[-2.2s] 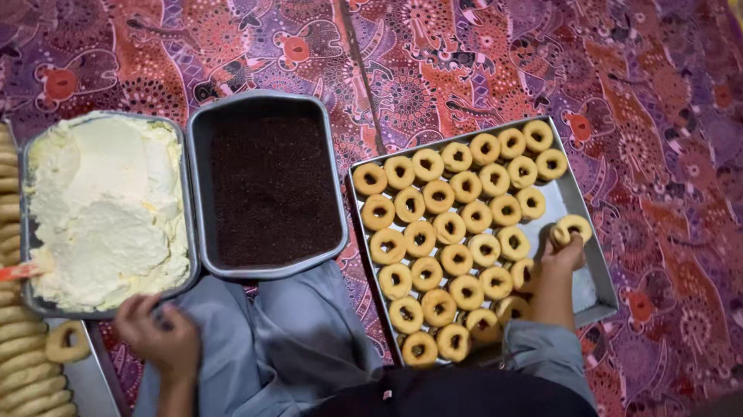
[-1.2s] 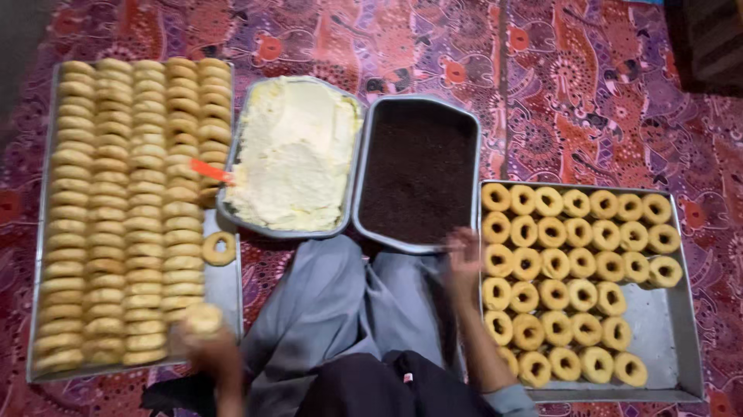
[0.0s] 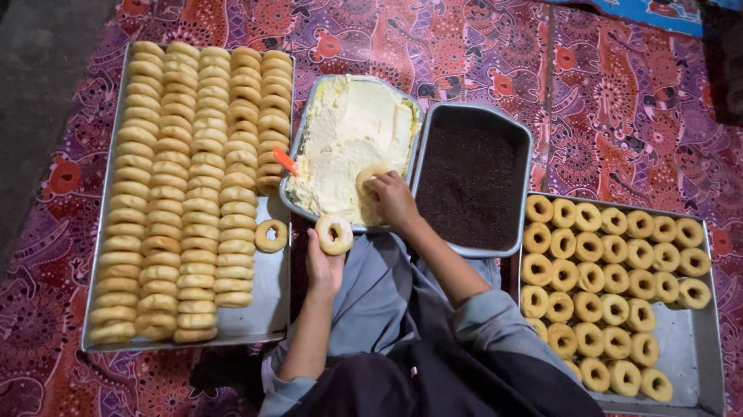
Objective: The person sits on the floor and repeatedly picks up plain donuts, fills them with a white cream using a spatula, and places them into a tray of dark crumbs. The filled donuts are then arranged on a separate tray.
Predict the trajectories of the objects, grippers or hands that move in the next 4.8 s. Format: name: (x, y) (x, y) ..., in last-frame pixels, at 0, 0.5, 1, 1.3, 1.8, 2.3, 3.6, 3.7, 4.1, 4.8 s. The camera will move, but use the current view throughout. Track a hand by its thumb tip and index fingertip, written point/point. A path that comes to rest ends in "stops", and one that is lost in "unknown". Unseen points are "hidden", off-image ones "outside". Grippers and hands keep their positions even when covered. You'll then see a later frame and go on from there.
golden ring donut: (371, 181) (421, 203) (484, 212) (470, 199) (673, 296) (662, 308) stops
golden ring donut: (333, 234) (400, 226) (445, 189) (470, 211) (671, 304) hidden hidden hidden hidden hidden
golden ring donut: hidden hidden hidden hidden hidden hidden (344, 198) (364, 185) (365, 183) (370, 232)
golden ring donut: hidden hidden hidden hidden hidden hidden (312, 230) (314, 231) (325, 227) (348, 229)
left hand: (311, 233)/(330, 221) (385, 220)/(398, 212) (442, 188)/(441, 188) (453, 203)/(460, 197) (369, 223)/(355, 207) (259, 284)/(219, 282) (289, 225)/(304, 220) (289, 226)/(307, 222) (302, 230)/(319, 215) (331, 225)/(350, 214)
right hand: (363, 206)/(360, 195) (430, 220)/(435, 211) (496, 215)/(497, 206) (497, 204)/(508, 193) (676, 291)/(686, 295) (668, 295)/(706, 308) (346, 218)/(347, 208) (356, 201)/(354, 191) (350, 202)/(352, 194) (375, 245)/(369, 231)

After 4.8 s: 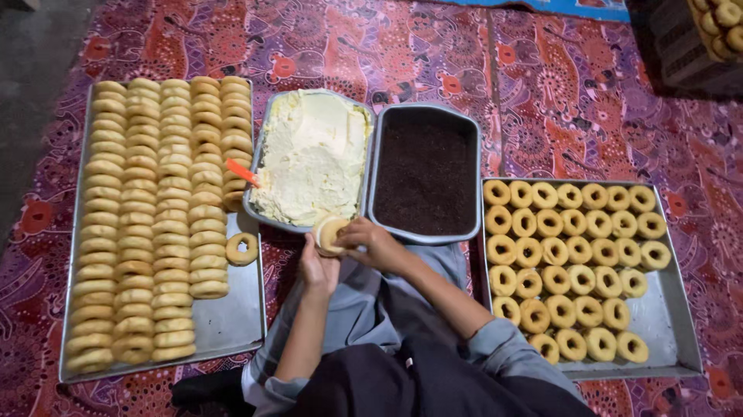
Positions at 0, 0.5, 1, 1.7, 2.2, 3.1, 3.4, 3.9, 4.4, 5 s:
golden ring donut: (334, 235) (336, 197) (439, 205) (469, 201) (660, 290) (656, 282) stops
golden ring donut: (324, 239) (306, 239) (416, 189) (464, 209) (647, 292) hidden hidden hidden hidden hidden
golden ring donut: hidden hidden hidden hidden hidden (198, 284) (299, 271) (282, 220) (301, 189) (401, 189)
golden ring donut: hidden hidden hidden hidden hidden hidden (308, 288) (301, 256) (296, 243) (363, 223)
left hand: (307, 237)/(325, 224) (289, 243)/(301, 230) (406, 197)/(403, 193) (437, 199)/(435, 193) (367, 218)/(362, 205) (212, 274)/(184, 284) (290, 269)/(276, 270) (277, 247)/(296, 239) (275, 244)/(287, 230) (350, 220)/(357, 212)
right hand: (347, 249)/(338, 236) (335, 214)/(329, 204) (448, 208)/(445, 203) (487, 204)/(482, 196) (669, 277)/(669, 278) (490, 227)/(497, 217) (333, 263)/(327, 243) (311, 236)/(304, 226) (315, 212)/(307, 204) (394, 213)/(395, 202)

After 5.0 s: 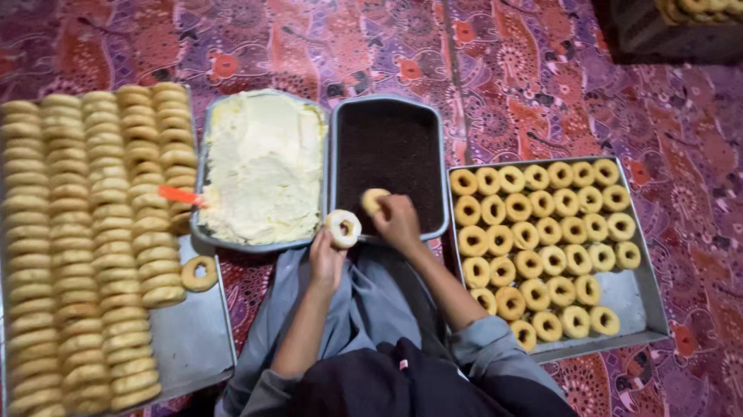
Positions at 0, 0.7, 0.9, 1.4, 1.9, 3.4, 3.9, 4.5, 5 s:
golden ring donut: (376, 202) (405, 192) (431, 195) (632, 278) (618, 282) (617, 289) stops
golden ring donut: (342, 228) (398, 206) (419, 206) (621, 286) hidden hidden hidden hidden hidden
golden ring donut: hidden hidden hidden hidden hidden (216, 247) (211, 259) (313, 233) (427, 193)
golden ring donut: hidden hidden hidden hidden hidden (265, 280) (255, 274) (320, 244) (385, 194)
left hand: (328, 227)/(335, 217) (385, 201)/(394, 193) (400, 204)/(408, 200) (234, 267)/(254, 263) (172, 319)/(139, 355) (235, 279)/(256, 266) (229, 278)/(246, 259) (304, 238)/(318, 226) (383, 190)/(382, 184)
right hand: (373, 216)/(373, 204) (419, 197)/(434, 176) (445, 201)/(447, 189) (629, 273)/(635, 272) (615, 274)/(650, 275) (264, 248)/(253, 235) (264, 260)/(253, 249) (341, 243)/(335, 230) (434, 194)/(429, 191)

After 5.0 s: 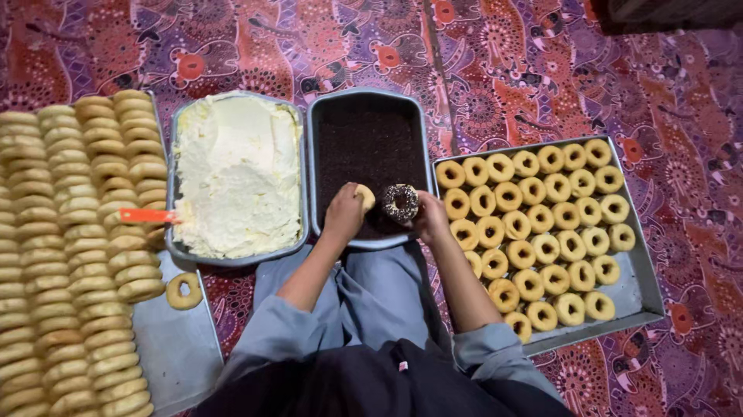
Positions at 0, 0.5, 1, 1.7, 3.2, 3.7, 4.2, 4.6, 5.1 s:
golden ring donut: (401, 203) (383, 183) (614, 274) (620, 289) (619, 295) stops
golden ring donut: (363, 198) (379, 200) (610, 284) hidden hidden hidden hidden hidden hidden
golden ring donut: hidden hidden hidden hidden (262, 226) (248, 244) (303, 232) (380, 209) (367, 190)
golden ring donut: hidden hidden hidden hidden (247, 288) (251, 279) (293, 257) (347, 200) (360, 204)
left hand: (362, 194)/(360, 188) (365, 192)/(376, 183) (262, 271)/(280, 266) (145, 352)/(132, 371) (215, 294)/(235, 275) (223, 285)/(240, 265) (270, 257)/(286, 239) (345, 208)/(341, 204) (347, 197)/(362, 189)
right hand: (415, 193)/(410, 191) (399, 190)/(410, 170) (624, 270)/(630, 270) (630, 289)/(655, 286) (251, 252)/(247, 247) (253, 264)/(243, 254) (304, 263)/(295, 246) (385, 214)/(382, 207) (384, 207)/(387, 193)

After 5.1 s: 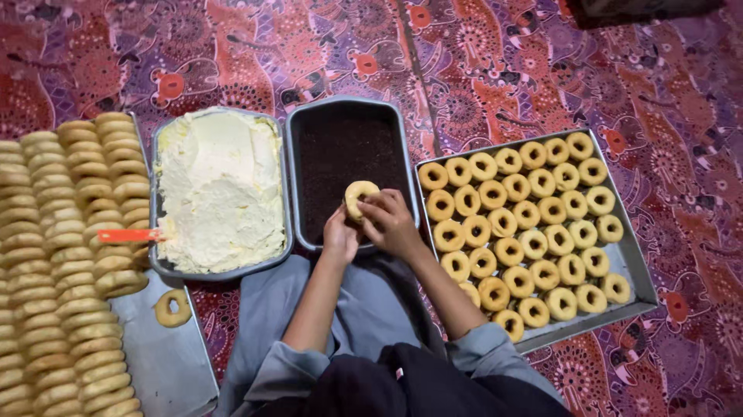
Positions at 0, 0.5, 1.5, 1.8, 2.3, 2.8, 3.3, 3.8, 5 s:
golden ring donut: (362, 197) (534, 227) (631, 254) (620, 259) stops
golden ring donut: (355, 211) (527, 235) hidden hidden hidden hidden hidden hidden hidden
golden ring donut: (173, 308) (173, 308) (173, 308) (173, 308) (173, 308) (173, 308) (123, 295) (215, 335) (200, 316)
golden ring donut: hidden hidden (126, 286) (126, 286) (126, 286) (126, 286) (119, 285) (213, 321) (219, 308)
left hand: (343, 205)/(357, 197) (332, 220)/(311, 202) (208, 344)/(200, 337) (200, 349)/(192, 342) (195, 345)/(188, 339) (154, 301)/(159, 320) (146, 268)/(118, 285) (200, 324)/(216, 307) (207, 303)/(222, 283)
right hand: (378, 212)/(381, 198) (548, 230)/(543, 224) (624, 241)/(632, 253) (654, 253)/(652, 275) (667, 276)/(662, 286) (499, 255)/(502, 246) (407, 255)/(406, 247) (249, 335)/(226, 330) (237, 306)/(225, 299)

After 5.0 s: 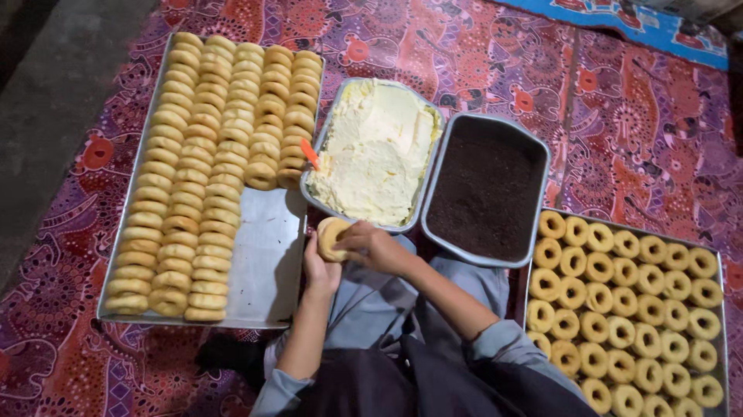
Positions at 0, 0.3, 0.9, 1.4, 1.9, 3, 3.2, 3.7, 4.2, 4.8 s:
golden ring donut: (336, 239) (396, 214) (502, 216) (502, 212) (729, 414) (719, 400) (720, 400) (720, 415) outside outside
golden ring donut: (326, 241) (375, 237) (461, 188) (484, 217) (710, 415) hidden hidden hidden hidden hidden
golden ring donut: (204, 315) (204, 315) hidden hidden hidden hidden hidden hidden hidden (268, 286)
left hand: (312, 232)/(330, 221) (357, 224)/(375, 216) (452, 197)/(452, 198) (463, 211)/(470, 207) (366, 247)/(362, 237) (349, 250)/(344, 244) (348, 251)/(342, 242) (336, 248)/(328, 240) (232, 282)/(168, 296) (275, 287)/(250, 280)
right hand: (355, 246)/(350, 235) (403, 229)/(404, 219) (502, 225)/(500, 211) (504, 221)/(505, 209) (731, 411)/outside (709, 386)/(706, 383) (720, 392)/(732, 407) (717, 395)/outside (583, 304)/(607, 304) (395, 275)/(395, 259)

